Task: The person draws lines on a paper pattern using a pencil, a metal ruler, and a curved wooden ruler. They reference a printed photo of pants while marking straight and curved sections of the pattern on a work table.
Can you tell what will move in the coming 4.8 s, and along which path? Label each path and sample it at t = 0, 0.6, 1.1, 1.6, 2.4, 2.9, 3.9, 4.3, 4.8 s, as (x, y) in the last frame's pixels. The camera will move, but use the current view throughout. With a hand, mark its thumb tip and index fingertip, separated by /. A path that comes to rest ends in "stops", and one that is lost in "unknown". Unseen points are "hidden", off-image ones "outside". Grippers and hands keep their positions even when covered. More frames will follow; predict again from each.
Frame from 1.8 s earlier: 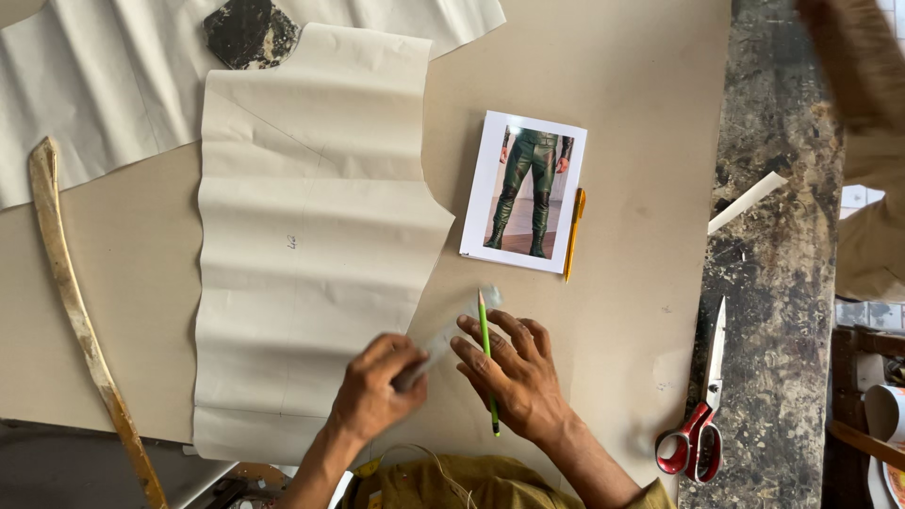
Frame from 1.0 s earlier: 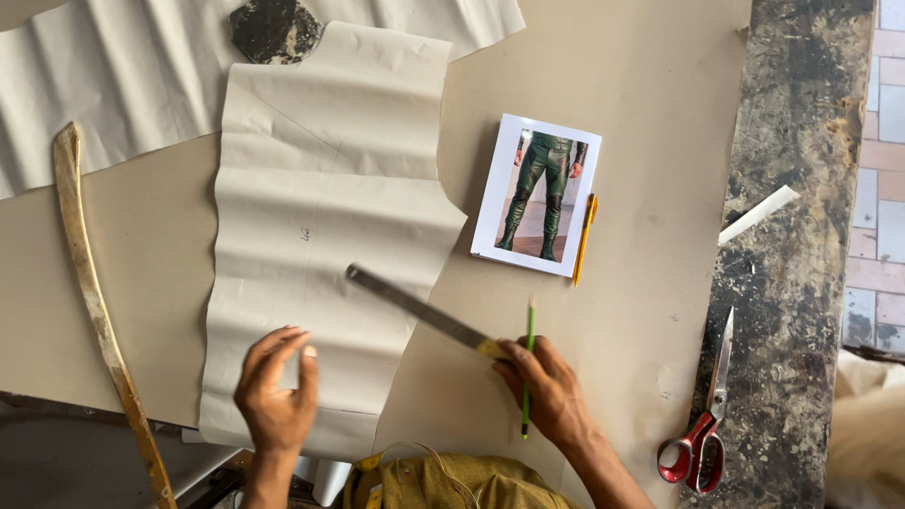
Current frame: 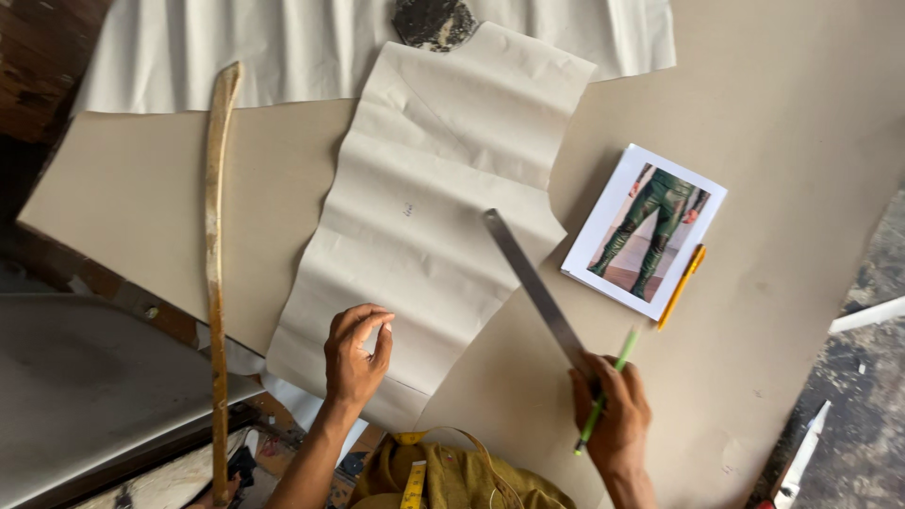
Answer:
green pencil: (605, 390) (469, 291) (463, 290) (462, 289) (594, 360) (591, 396) (637, 415) (606, 417) (584, 386)
straight metal ruler: (539, 294) (409, 213) (413, 229) (404, 219) (571, 220) (729, 298) stops
curved wooden ruler: (215, 290) (215, 290) (215, 290) (215, 290) (168, 281) (237, 167) (425, 249) (419, 231) (430, 211)
left hand: (386, 326)/(389, 316) (402, 245)/(391, 217) (393, 189)/(378, 152) (380, 211)/(356, 170) (155, 235)/(159, 243) (172, 93)/(191, 108) (383, 190)/(355, 148) (392, 196)/(360, 148) (392, 187)/(364, 148)
right hand: (575, 371)/(589, 350) (458, 291)/(453, 263) (457, 297)/(451, 270) (457, 299)/(453, 265) (608, 333)/(594, 311) (561, 355)/(558, 330) (574, 410)/(587, 389) (563, 404)/(574, 377) (553, 375)/(562, 345)

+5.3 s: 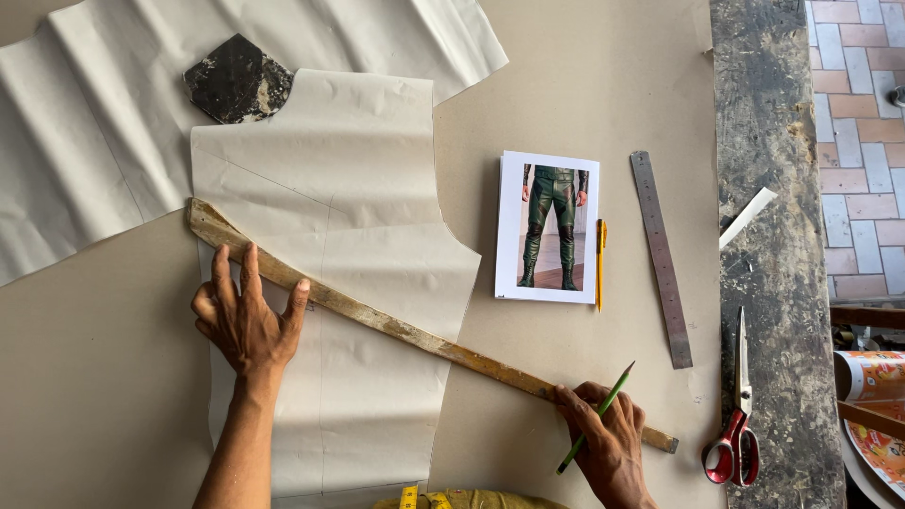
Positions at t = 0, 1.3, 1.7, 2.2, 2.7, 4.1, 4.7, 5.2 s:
green pencil: (597, 416) (592, 434) (598, 427) (627, 424) (633, 424) (616, 442) (647, 462) (614, 488)
curved wooden ruler: (420, 339) (394, 350) (398, 352) (412, 351) (412, 350) (423, 438) (513, 303) (473, 356)
short paper pattern piece marked 3: (327, 294) (327, 294) (327, 294) (327, 294) (327, 294) (327, 294) (338, 296) (371, 301)
left hand: (312, 288)/(253, 250) (312, 294)/(255, 256) (304, 294)/(241, 254) (305, 289)/(246, 255) (309, 289)/(254, 254) (318, 454)/(330, 414) (379, 434)/(369, 369) (439, 406)/(410, 349)
right hand: (565, 419)/(560, 386) (555, 416)/(561, 398) (555, 419)/(567, 406) (556, 436)/(554, 425) (551, 429)/(556, 414) (558, 440)/(587, 396) (608, 445)/(627, 419) (578, 491)/(577, 464)

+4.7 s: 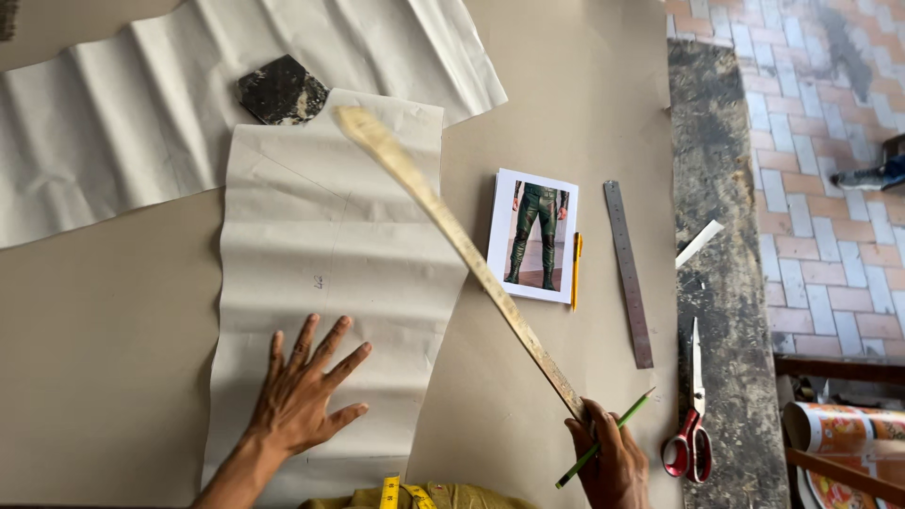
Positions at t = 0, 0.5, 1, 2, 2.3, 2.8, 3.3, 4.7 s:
green pencil: (605, 437) (577, 473) (545, 459) (525, 422) (520, 417) (521, 419) (529, 427) (521, 425)
curved wooden ruler: (495, 290) (458, 340) (435, 388) (427, 365) (411, 356) (408, 355) (415, 360) (407, 357)
short paper pattern piece marked 3: (335, 284) (360, 297) (383, 324) (355, 295) stops
left hand: (366, 404)/(363, 342) (422, 385)/(400, 331) (409, 402)/(391, 372) (333, 307)/(285, 266) (327, 307)/(279, 267) (322, 312)/(273, 272) stops
right hand: (572, 423)/(588, 400) (544, 477)/(544, 452) (508, 468)/(510, 433) (491, 423)/(495, 396) (487, 414)/(492, 388) (488, 419)/(493, 382) (499, 419)/(505, 387) (488, 426)/(489, 386)

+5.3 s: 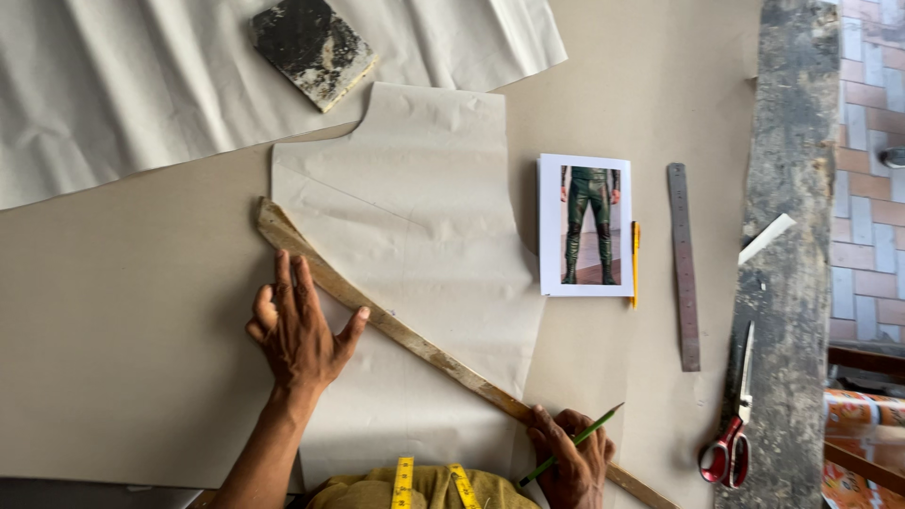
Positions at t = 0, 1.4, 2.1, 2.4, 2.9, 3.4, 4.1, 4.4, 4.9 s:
green pencil: (571, 444) (559, 442) (462, 322) (397, 262) (336, 242) (322, 235) (443, 323) (453, 326) (463, 336)
curved wooden ruler: (452, 368) (440, 372) (428, 355) (401, 353) (401, 350) (402, 347) (426, 340) (430, 346) (432, 347)
left hand: (366, 313)/(303, 260) (357, 327)/(293, 270) (365, 321)/(297, 265) (357, 330)/(282, 272) (362, 328)/(291, 271) (368, 327)/(295, 270) (380, 317)/(313, 264) stops
right hand: (533, 438)/(542, 405) (519, 438)/(526, 408) (442, 312)/(435, 303) (378, 258)/(372, 248) (311, 242)/(307, 232) (299, 240)/(295, 229) (425, 323)/(418, 313) (436, 327)/(427, 319) (443, 336)/(438, 328)

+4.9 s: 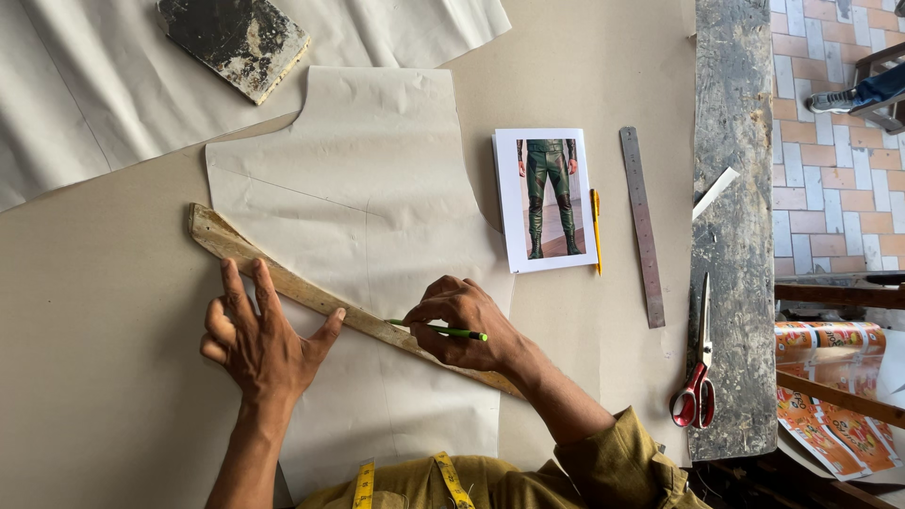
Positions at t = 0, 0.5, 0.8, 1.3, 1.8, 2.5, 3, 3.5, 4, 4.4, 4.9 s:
green pencil: (437, 329) (436, 328) (460, 343) (531, 376) (581, 386) (558, 387) (553, 414) (544, 414) stops
curved wooden ruler: (404, 341) (405, 339) (410, 344) (415, 340) (429, 344) (439, 339) (419, 362) (432, 359) (429, 363) (431, 365) (430, 372)
short paper pattern piece marked 3: (382, 287) (382, 287) (382, 287) (382, 287) (382, 287) (385, 275) (354, 263) (356, 273) (362, 273) stops
left hand: (342, 316)/(260, 263) (365, 327)/(258, 264) (366, 329)/(259, 265) (374, 324)/(270, 263) (370, 323)/(265, 257) (364, 357)/(295, 316) (339, 304)/(267, 265) (335, 317)/(272, 273) (329, 318)/(273, 281) (295, 315)/(235, 282) (339, 359)/(299, 310)
right hand: (417, 332)/(409, 323) (420, 330)/(411, 323) (442, 346)/(434, 338) (513, 373)/(501, 365) (551, 377)/(542, 356) (532, 391)/(536, 372) (523, 420)/(526, 404) (517, 414)/(525, 394) (523, 417)/(527, 397) stops

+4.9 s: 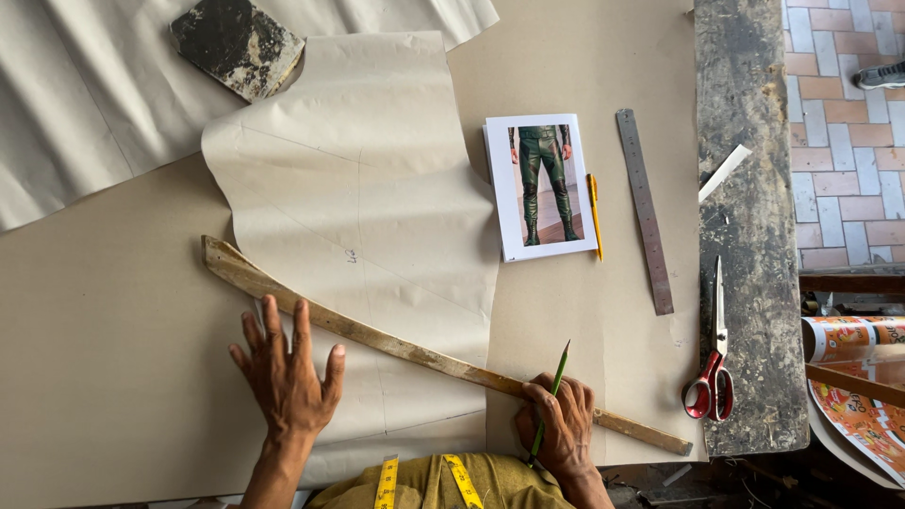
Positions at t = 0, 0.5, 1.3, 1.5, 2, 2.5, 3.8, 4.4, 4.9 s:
green pencil: (549, 402) (540, 402) (538, 403) (537, 403) (531, 407) (530, 407) (539, 395) (583, 347) (517, 317)
curved wooden ruler: (433, 361) (442, 367) (432, 361) (432, 363) (445, 364) (438, 355) (455, 336) (505, 280) (550, 261)
short paper pattern piece marked 3: (368, 256) (368, 256) (368, 256) (368, 256) (368, 256) (368, 256) (363, 283) (372, 292) (372, 291)
left hand: (341, 346)/(303, 300) (352, 350)/(327, 305) (353, 347)/(317, 300) (354, 347)/(318, 299) (351, 336)/(313, 289) (366, 331)/(325, 283) (358, 350)/(303, 302) (368, 367)/(318, 316) (384, 333)/(364, 279)
right hand: (528, 403)/(529, 380) (522, 406)/(515, 383) (515, 408)/(517, 385) (514, 404)/(515, 385) (509, 404)/(507, 385) (514, 403)/(508, 390) (520, 388)/(519, 370) (560, 332)/(565, 320) (513, 341)/(510, 307)

